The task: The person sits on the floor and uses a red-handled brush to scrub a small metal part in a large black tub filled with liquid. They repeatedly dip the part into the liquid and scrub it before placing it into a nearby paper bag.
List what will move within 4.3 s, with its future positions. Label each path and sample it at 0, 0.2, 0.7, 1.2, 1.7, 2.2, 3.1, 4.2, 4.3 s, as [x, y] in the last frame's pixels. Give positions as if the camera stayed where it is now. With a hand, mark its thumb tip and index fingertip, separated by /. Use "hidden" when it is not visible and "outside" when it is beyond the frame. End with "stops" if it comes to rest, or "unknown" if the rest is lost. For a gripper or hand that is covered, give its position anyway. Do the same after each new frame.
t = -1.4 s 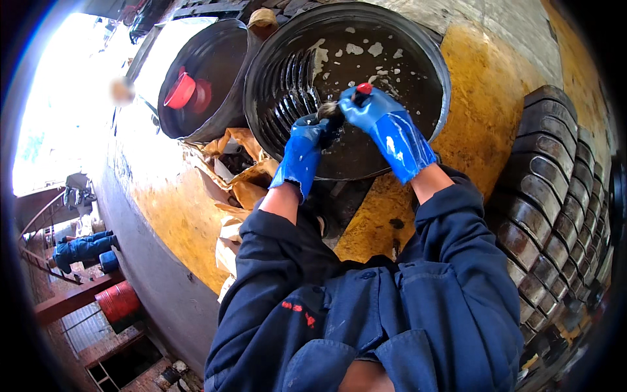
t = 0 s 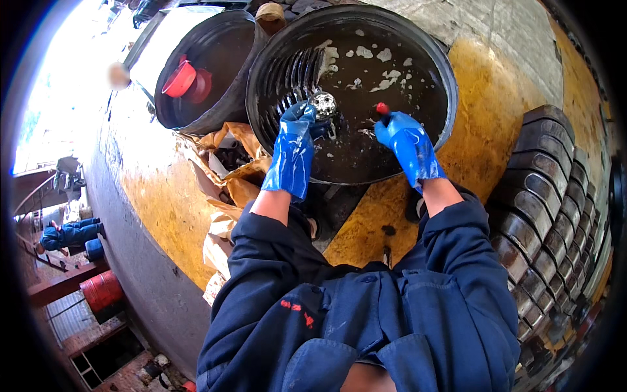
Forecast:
red-tipped black-handled brush: [379, 117] [377, 92] [368, 95] [369, 100] [365, 96] [373, 103] [367, 99] [368, 113] [369, 115]
small round metal part: [322, 106] [320, 104] [323, 104] [322, 106] [322, 112] [324, 117] [330, 121] [323, 115] [325, 114]
left hand: [312, 106]/[313, 102] [313, 103]/[312, 96] [312, 104]/[306, 96] [314, 106]/[309, 98] [315, 110]/[311, 102] [319, 117]/[317, 109] [327, 121]/[327, 113] [317, 116]/[315, 108] [318, 116]/[316, 108]
right hand: [380, 118]/[383, 121] [363, 92]/[359, 89] [355, 94]/[358, 91] [355, 97]/[363, 104] [355, 97]/[359, 106] [363, 103]/[365, 111] [354, 98]/[361, 108] [362, 115]/[369, 117] [364, 118]/[371, 119]

